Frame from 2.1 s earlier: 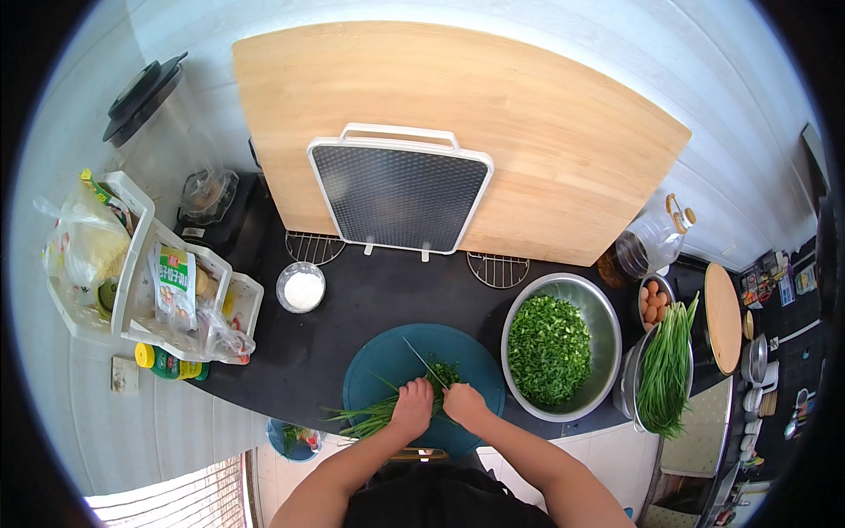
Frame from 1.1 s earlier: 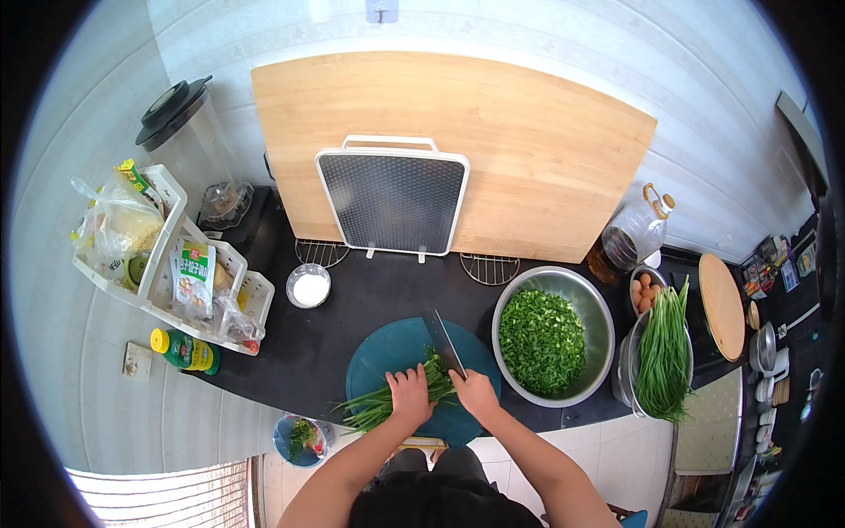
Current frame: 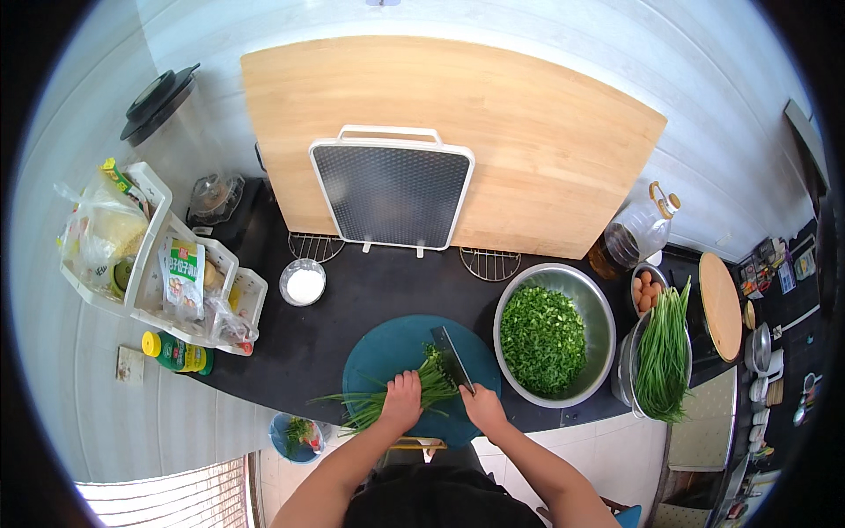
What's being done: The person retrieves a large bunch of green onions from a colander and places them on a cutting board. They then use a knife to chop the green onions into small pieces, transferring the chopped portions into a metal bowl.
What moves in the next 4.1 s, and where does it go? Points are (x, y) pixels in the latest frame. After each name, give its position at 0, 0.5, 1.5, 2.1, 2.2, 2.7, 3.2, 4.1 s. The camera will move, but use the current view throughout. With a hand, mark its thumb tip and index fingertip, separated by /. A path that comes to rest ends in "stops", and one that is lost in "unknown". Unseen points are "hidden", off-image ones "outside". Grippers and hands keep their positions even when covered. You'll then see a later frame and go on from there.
kitchen cleaver: (452, 359) (441, 373) (423, 357) (451, 359) (451, 367) (429, 366) (446, 368) (412, 358)
right hand: (462, 387)/(470, 397) (454, 397)/(466, 408) (443, 382)/(452, 389) (463, 388)/(472, 398) (463, 395)/(473, 405) (446, 393)/(452, 400) (462, 394)/(474, 405) (431, 380)/(443, 392)

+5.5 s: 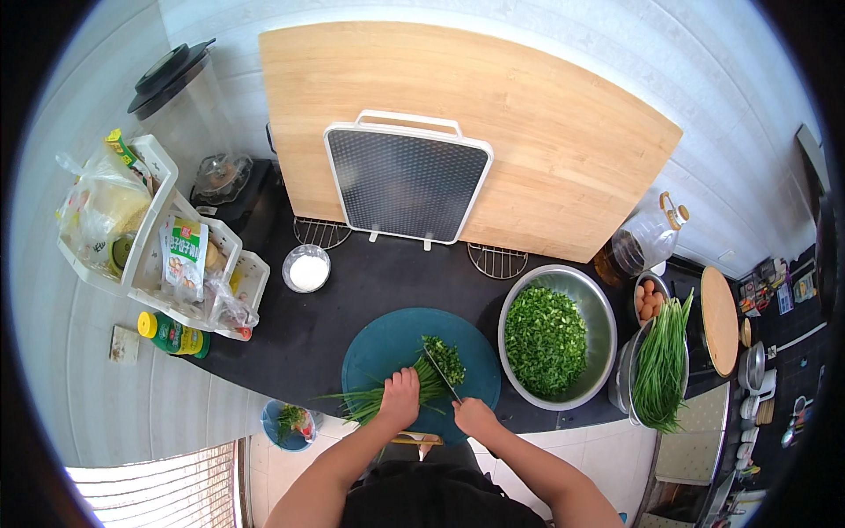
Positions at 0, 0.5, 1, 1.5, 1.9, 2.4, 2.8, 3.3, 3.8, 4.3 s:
kitchen cleaver: (442, 374) (444, 360) (428, 367) (403, 347) (444, 351) (435, 373) (434, 356) (427, 371) (396, 355) (439, 373)
right hand: (452, 400)/(460, 410) (455, 389)/(465, 399) (447, 394)/(457, 404) (426, 373)/(432, 378) (457, 381)/(467, 393) (448, 400)/(457, 409) (445, 385)/(453, 394) (444, 396)/(456, 405) (420, 377)/(429, 383) (451, 401)/(463, 410)

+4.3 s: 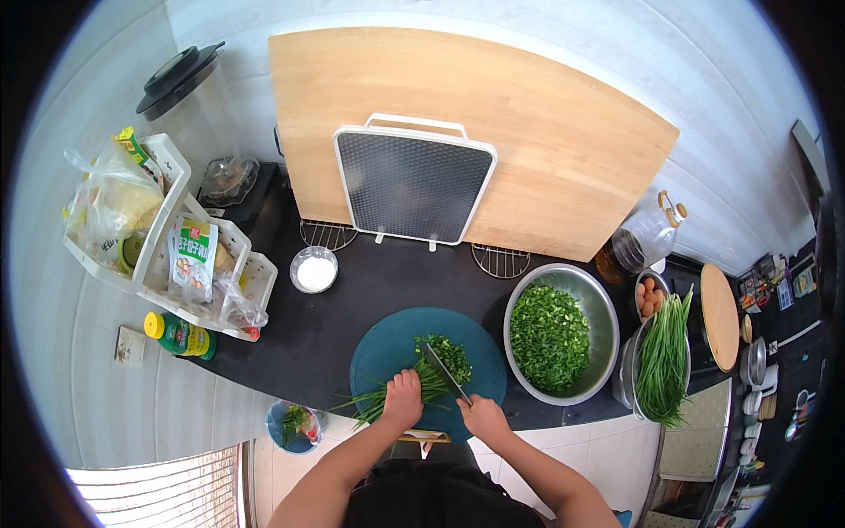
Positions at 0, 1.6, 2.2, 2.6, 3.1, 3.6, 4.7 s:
kitchen cleaver: (446, 372) (411, 358) (429, 349) (423, 363) (438, 349) (432, 372) (446, 373)
right hand: (459, 399)/(470, 409) (431, 383)/(445, 394) (440, 375)/(455, 387) (441, 386)/(453, 395) (447, 378)/(460, 387) (447, 397)/(460, 408) (459, 401)/(471, 410)

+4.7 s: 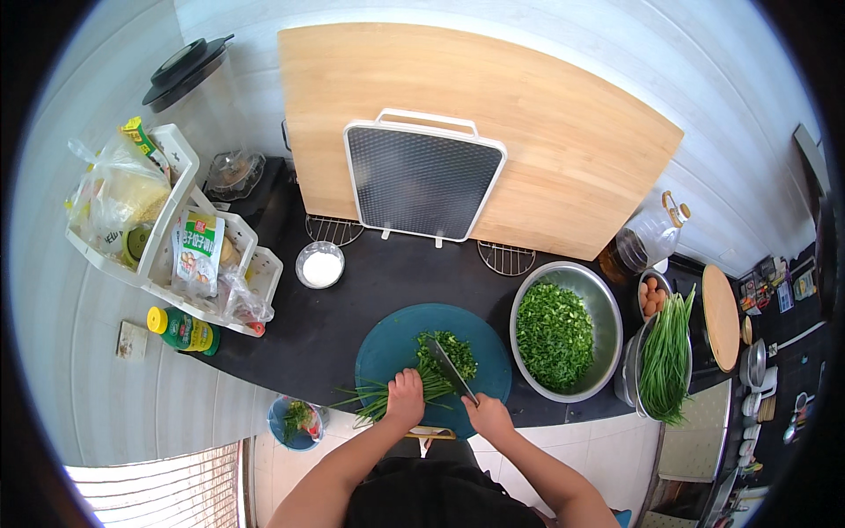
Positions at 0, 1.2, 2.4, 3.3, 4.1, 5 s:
kitchen cleaver: (452, 370) (440, 358) (417, 340) (426, 362) (440, 371) (423, 352)
right hand: (464, 397)/(475, 407) (450, 388)/(460, 396) (427, 371)/(439, 380) (440, 390)/(448, 400) (455, 396)/(466, 403) (435, 377)/(446, 384)

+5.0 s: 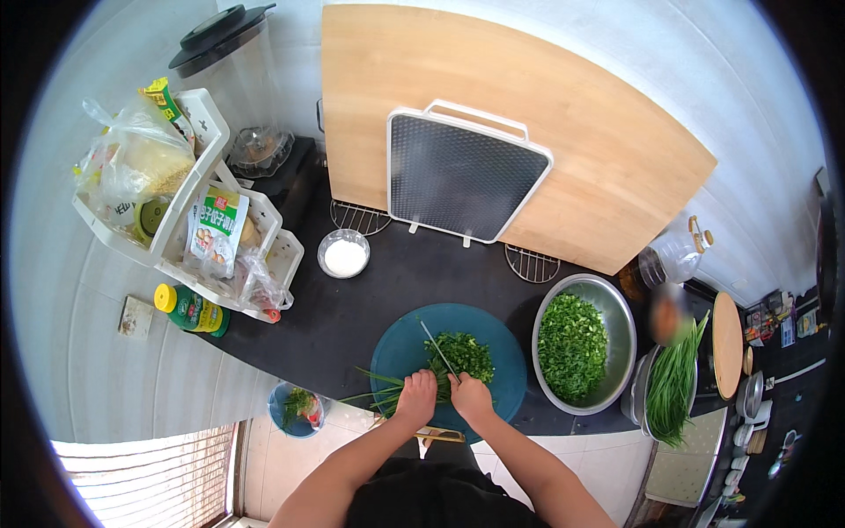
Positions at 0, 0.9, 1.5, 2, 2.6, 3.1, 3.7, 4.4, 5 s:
kitchen cleaver: (440, 351) (450, 367) (442, 373) (431, 340) (458, 379) (441, 362) (450, 377) (417, 359) (456, 379)
right hand: (450, 378)/(459, 386) (460, 396)/(468, 406) (462, 400)/(471, 409) (441, 373)/(449, 380) (469, 410)/(476, 419) (454, 393)/(461, 402) (464, 403)/(474, 412) (436, 380)/(447, 389) (467, 407)/(475, 418)

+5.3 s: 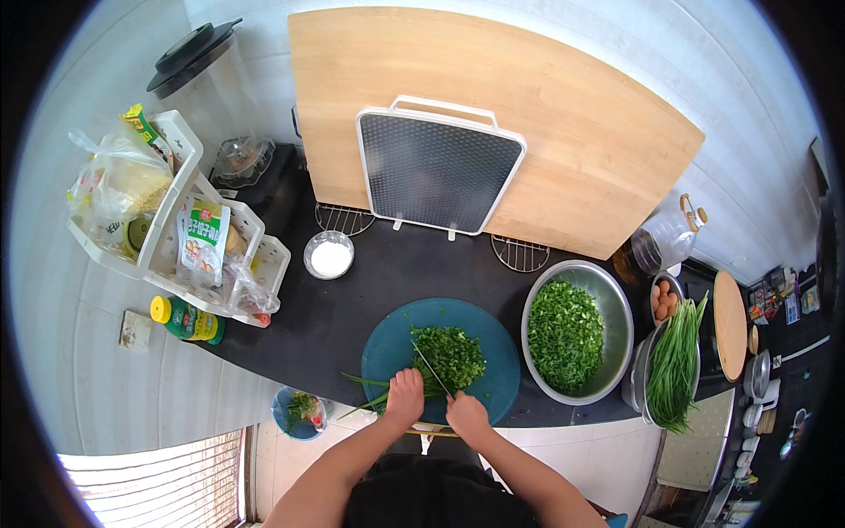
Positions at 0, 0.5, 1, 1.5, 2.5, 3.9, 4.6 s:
kitchen cleaver: (432, 370) (444, 365) (422, 367) (425, 341) (443, 362) (426, 342) (421, 365)
right hand: (448, 397)/(456, 405) (456, 392)/(467, 400) (446, 391)/(455, 398) (436, 372)/(445, 378) (459, 393)/(471, 401) (439, 374)/(447, 381) (445, 394)/(451, 400)

